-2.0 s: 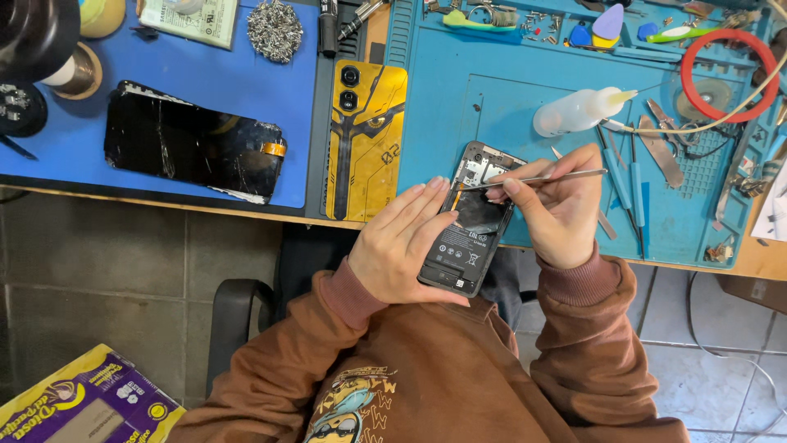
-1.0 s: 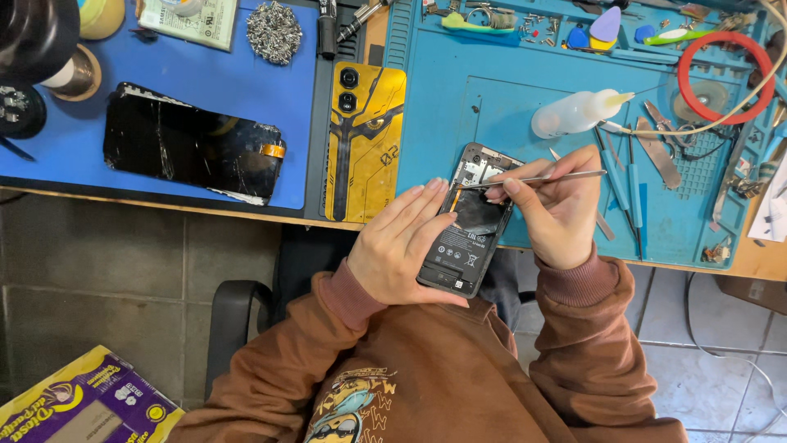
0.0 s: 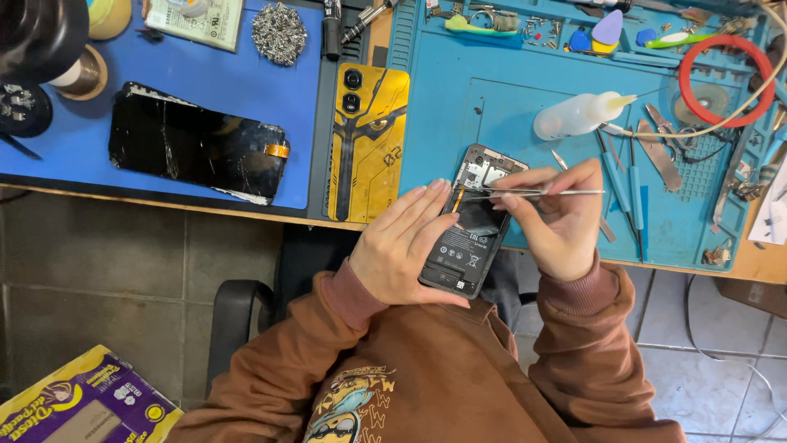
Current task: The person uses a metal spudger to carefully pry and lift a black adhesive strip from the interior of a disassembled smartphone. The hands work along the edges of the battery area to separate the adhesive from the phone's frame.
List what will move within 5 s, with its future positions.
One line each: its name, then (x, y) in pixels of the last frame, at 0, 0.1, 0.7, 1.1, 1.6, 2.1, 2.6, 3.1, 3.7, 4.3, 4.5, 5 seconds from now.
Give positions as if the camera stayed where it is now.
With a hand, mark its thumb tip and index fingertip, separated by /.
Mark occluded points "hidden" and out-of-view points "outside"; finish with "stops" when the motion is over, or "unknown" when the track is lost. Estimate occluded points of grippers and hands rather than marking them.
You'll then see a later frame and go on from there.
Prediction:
thin metal tweezers (prying tool): (532, 193) (534, 204) (521, 219) (516, 216) (514, 214) (513, 213) (511, 213) (512, 213) (515, 211) (520, 209) (528, 219) (522, 288)
left hand: (479, 305)/(459, 213) (478, 306)/(458, 213) (479, 305)/(459, 212) (478, 304)/(458, 212) (479, 304)/(458, 212) (478, 304)/(459, 212) (477, 306)/(459, 212) (479, 305)/(459, 212) (477, 305)/(458, 213) (475, 317)/(459, 210) (465, 269)/(450, 197) (475, 292)/(476, 288)
right hand: (507, 195)/(551, 187) (513, 206)/(552, 201) (504, 220)/(518, 205) (515, 210)/(504, 204) (522, 206)/(501, 207) (514, 204)/(497, 200) (510, 206)/(497, 204) (515, 207)/(497, 200) (509, 204)/(498, 193) (512, 202)/(506, 192) (513, 217)/(513, 203) (510, 285)/(507, 279)

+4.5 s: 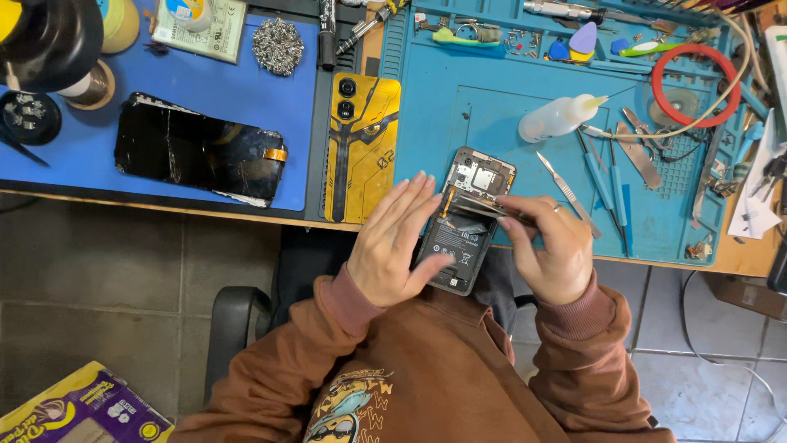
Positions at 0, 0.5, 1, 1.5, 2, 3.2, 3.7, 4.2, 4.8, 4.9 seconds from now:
thin metal tweezers (prying tool): (516, 217) (511, 281) (532, 271) (505, 207) (500, 192) (494, 207) stops
left hand: (456, 263)/(441, 195) (466, 285)/(467, 282) (420, 315)/(425, 313) (455, 300)/(432, 227) (464, 291)/(436, 206) stops
right hand: (502, 216)/(501, 201) (501, 279)/(497, 273) (526, 264)/(531, 268) (497, 207)/(502, 195) (487, 184)/(492, 182) (481, 199)/(482, 196) stops

